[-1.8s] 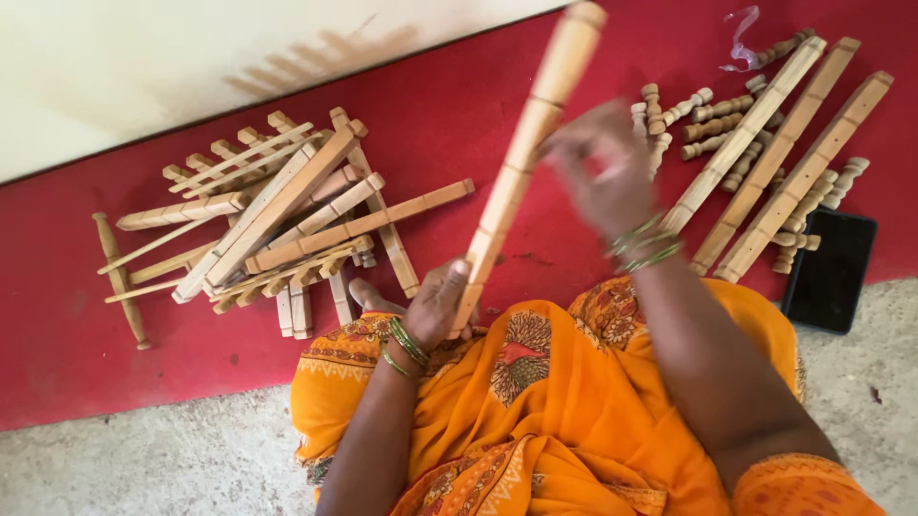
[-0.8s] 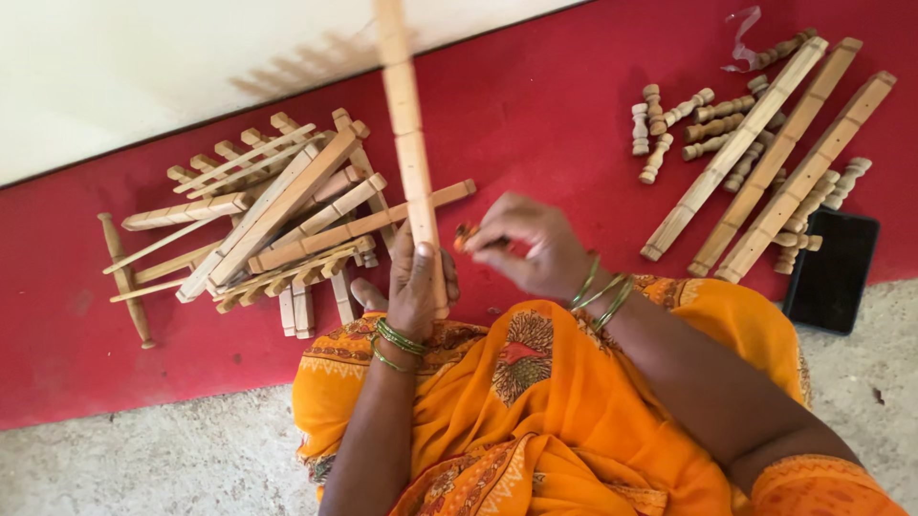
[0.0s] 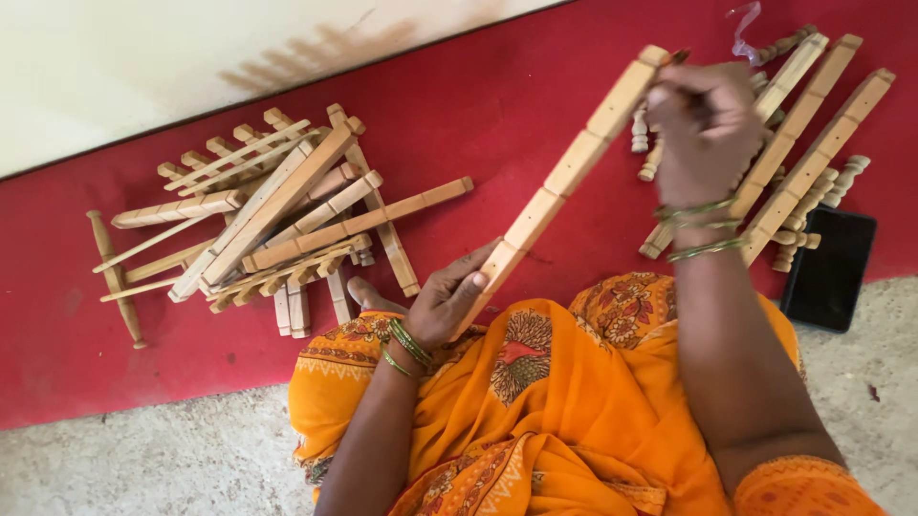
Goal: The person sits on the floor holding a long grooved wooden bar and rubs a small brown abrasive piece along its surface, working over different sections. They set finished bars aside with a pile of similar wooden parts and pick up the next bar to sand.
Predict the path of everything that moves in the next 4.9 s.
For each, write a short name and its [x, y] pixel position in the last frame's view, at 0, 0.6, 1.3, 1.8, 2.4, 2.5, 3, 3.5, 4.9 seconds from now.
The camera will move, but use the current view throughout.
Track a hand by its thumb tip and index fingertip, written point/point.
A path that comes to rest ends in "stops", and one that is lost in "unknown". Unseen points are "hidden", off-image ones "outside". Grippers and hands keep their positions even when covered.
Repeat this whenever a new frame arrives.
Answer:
long grooved wooden bar: [556, 189] [280, 218] [247, 266] [256, 256] [239, 281] stops
long grooved wooden bar: [755, 115] [755, 115] [741, 136] [724, 145] [333, 290] [293, 307] [369, 277] [358, 251] [119, 361]
small brown abrasive piece: [677, 62] [455, 252] hidden hidden hidden [496, 204] [536, 192] [506, 199] [527, 192]
left hand: [482, 277]/[495, 245] [329, 240]/[334, 235] [300, 234]/[320, 220] [323, 224]/[339, 200] [403, 242]/[372, 189] [407, 233]/[402, 196] [431, 233]/[407, 211] [250, 290]/[288, 219] [293, 253]/[299, 225]
right hand: [648, 83]/[648, 83] [465, 273]/[459, 266] [702, 138]/[706, 135] [667, 167]/[665, 157] [482, 237]/[482, 237] [492, 218]/[497, 216] [535, 185]/[535, 173] [514, 212]/[509, 194] [532, 195]/[528, 186]

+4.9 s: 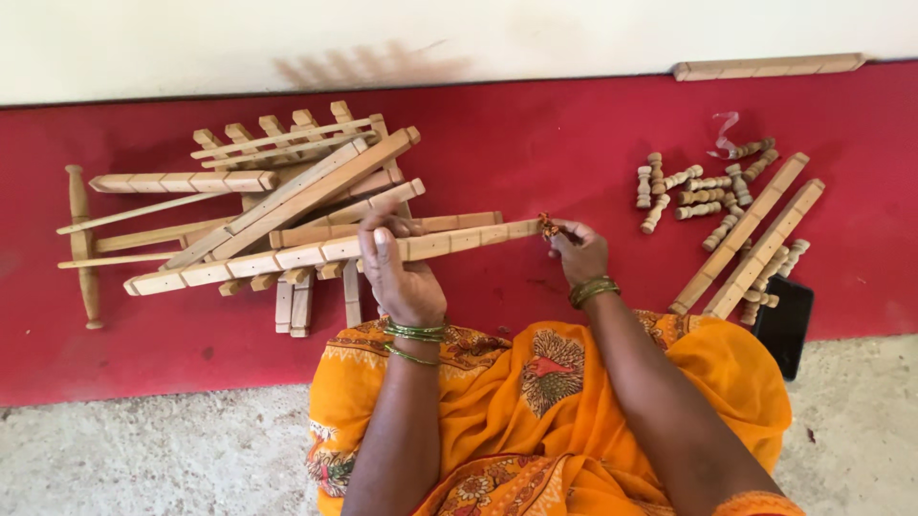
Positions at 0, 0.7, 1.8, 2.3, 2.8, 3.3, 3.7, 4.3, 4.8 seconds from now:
long grooved wooden bar: [470, 238] [441, 269] [471, 256] [461, 270] [467, 264] [473, 246] stops
small brown abrasive piece: [548, 226] [445, 259] [524, 250] [531, 247] [538, 244] [543, 241] [477, 259] [496, 253] [495, 255]
left hand: [383, 230]/[390, 205] [362, 262]/[401, 257] [393, 239]/[415, 232] [394, 248]/[430, 245] [380, 248]/[417, 245] [372, 246]/[415, 223] [374, 249]/[422, 215] [353, 245]/[413, 209] [350, 246]/[413, 211]
right hand: [552, 229]/[549, 221] [453, 259]/[444, 257] [537, 258]/[530, 250] [476, 272]/[466, 273] [455, 276]/[441, 277] [544, 232]/[534, 235] [494, 253]/[480, 251] [497, 242]/[496, 248] [497, 247]/[494, 243]

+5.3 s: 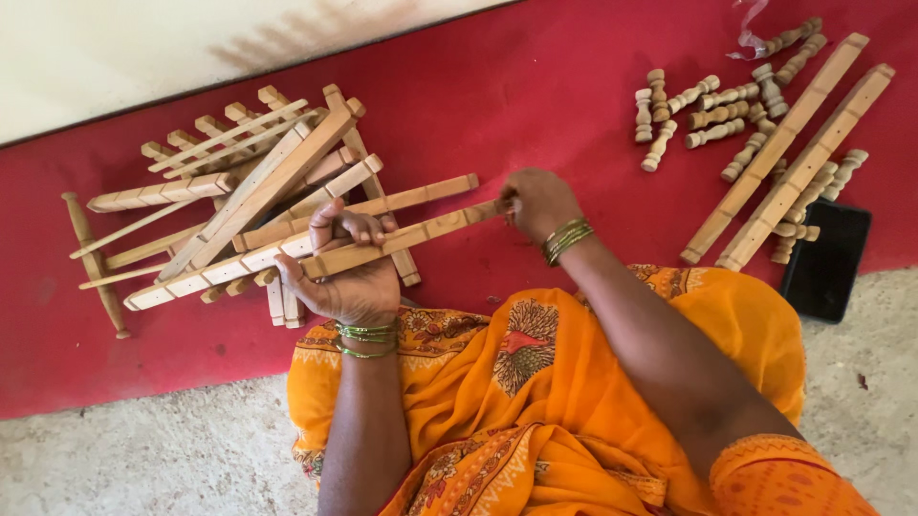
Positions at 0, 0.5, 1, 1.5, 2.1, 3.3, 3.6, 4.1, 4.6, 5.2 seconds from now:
long grooved wooden bar: [416, 234] [412, 229] [406, 233] [410, 234] [411, 234] [580, 137] [540, 213] [533, 240] [551, 252] [537, 229]
small brown abrasive piece: [506, 208] [507, 205] [479, 216] [476, 217] [506, 202] hidden hidden [577, 297] [544, 305] [531, 298]
left hand: [271, 260]/[337, 208] [268, 254]/[334, 203] [271, 258]/[335, 207] [273, 260]/[339, 206] [275, 261]/[342, 207] [504, 298]/[482, 252] [504, 301]/[495, 275] [504, 305]/[496, 286] [535, 317]/[548, 317] [529, 280]/[551, 279]
right hand: [504, 198]/[507, 202] [507, 195]/[508, 196] [482, 202]/[484, 213] [483, 198]/[476, 209] [513, 194]/[503, 198] [487, 279]/[487, 274] [497, 295]/[493, 300] [570, 276]/[562, 249] [549, 294]/[534, 286] [539, 300]/[529, 287]

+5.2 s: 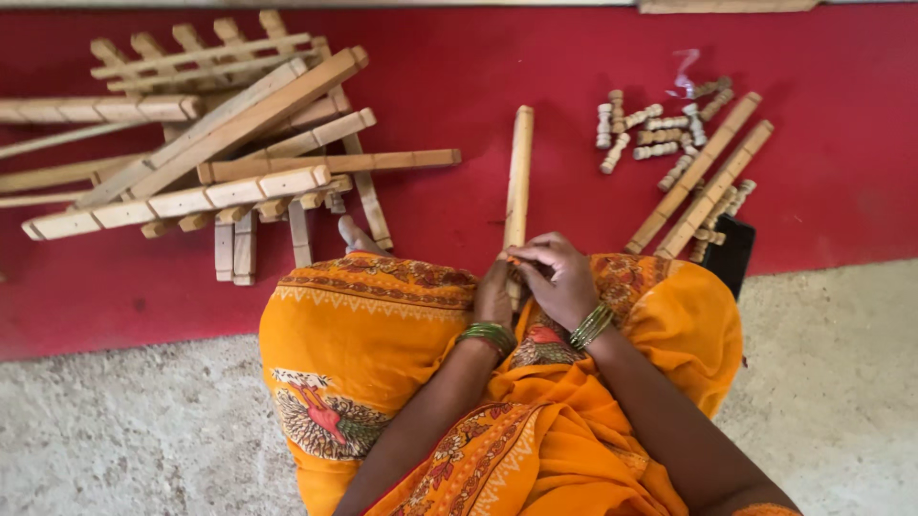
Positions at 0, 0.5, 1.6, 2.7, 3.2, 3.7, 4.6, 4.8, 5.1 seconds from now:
small brown abrasive piece: [514, 262] [511, 245] [509, 255] [512, 204] [516, 277] [511, 205] [512, 266] [515, 238] [512, 172]
left hand: [504, 252]/[524, 253] [488, 257]/[520, 262] [512, 259]/[531, 262] [506, 259]/[528, 258] [509, 265]/[528, 273] [505, 262]/[526, 263] [510, 264]/[529, 264] [509, 264]/[530, 270] [505, 262]/[526, 264]
right hand: [520, 264]/[513, 251] [521, 247]/[521, 245] [514, 254]/[518, 256] [525, 204]/[522, 203] [527, 282]/[522, 276] [518, 202]/[517, 202] [525, 268]/[519, 267] [529, 235]/[525, 237] [522, 171]/[519, 168]

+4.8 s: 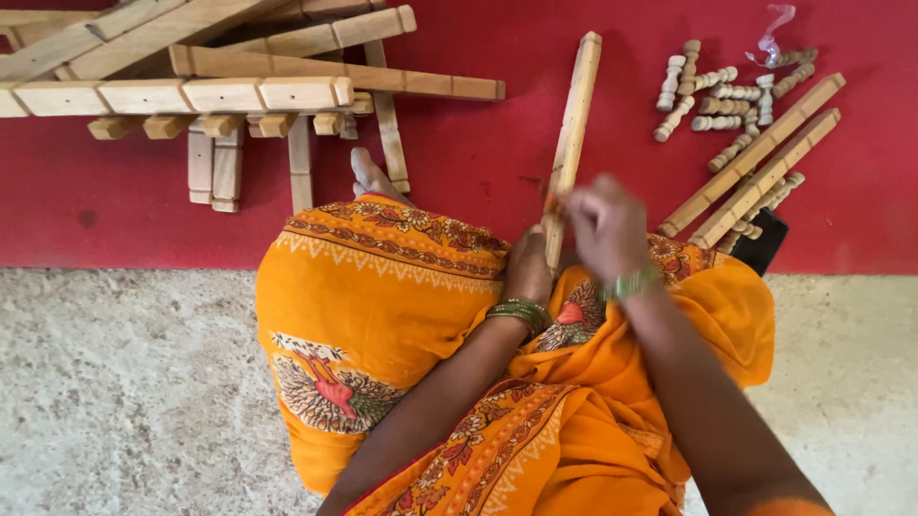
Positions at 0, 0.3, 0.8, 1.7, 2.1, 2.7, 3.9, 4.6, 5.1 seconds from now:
small brown abrasive piece: [554, 204] [564, 124] [567, 143] [587, 42] [570, 127] [603, 178] [551, 202] [555, 219] [548, 263]
left hand: [537, 229]/[558, 239] [533, 226]/[552, 230] [535, 228]/[556, 243] [537, 232]/[555, 246] [530, 227]/[551, 240] [552, 235]/[547, 213] [530, 219]/[546, 209] [538, 215]/[557, 212] [528, 222]/[551, 229]
right hand: [570, 203]/[566, 204] [576, 124]/[574, 120] [574, 142]/[577, 145] [595, 41]/[589, 35] [579, 130]/[573, 133] [617, 171]/[617, 157] [562, 205]/[557, 194] [570, 217]/[553, 213] [555, 255]/[553, 254]

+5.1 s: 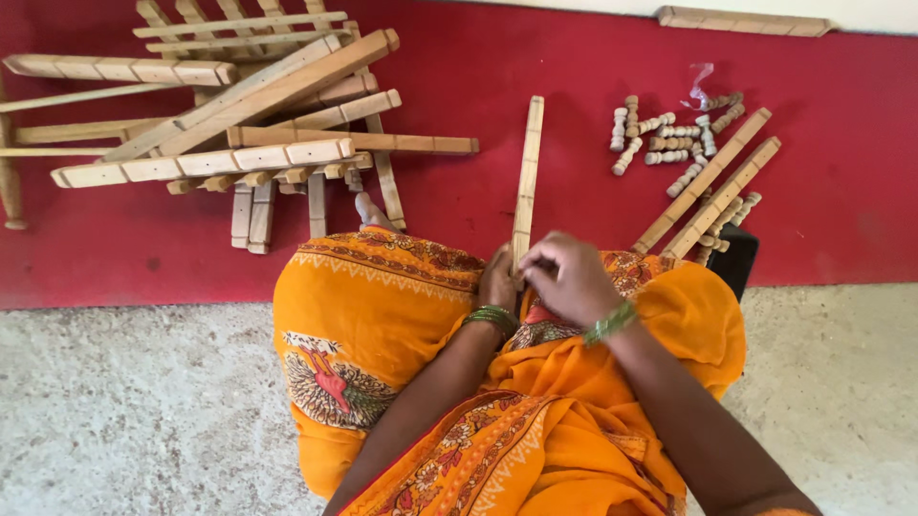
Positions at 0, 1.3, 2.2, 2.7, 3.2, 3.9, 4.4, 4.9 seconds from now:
small brown abrasive piece: [522, 272] hidden [528, 236] [514, 233] [516, 215] hidden hidden hidden
left hand: [507, 245]/[528, 251] [505, 241]/[516, 228] [507, 242]/[522, 231] [504, 244]/[525, 236] [502, 243]/[520, 233] [502, 252]/[519, 248] stops
right hand: [527, 265]/[525, 264] [539, 203]/[535, 195] [538, 234]/[530, 225] [522, 233]/[515, 232] [519, 213]/[513, 208] [525, 137]/[521, 141] [540, 156]/[535, 163] [525, 280]/[520, 276]

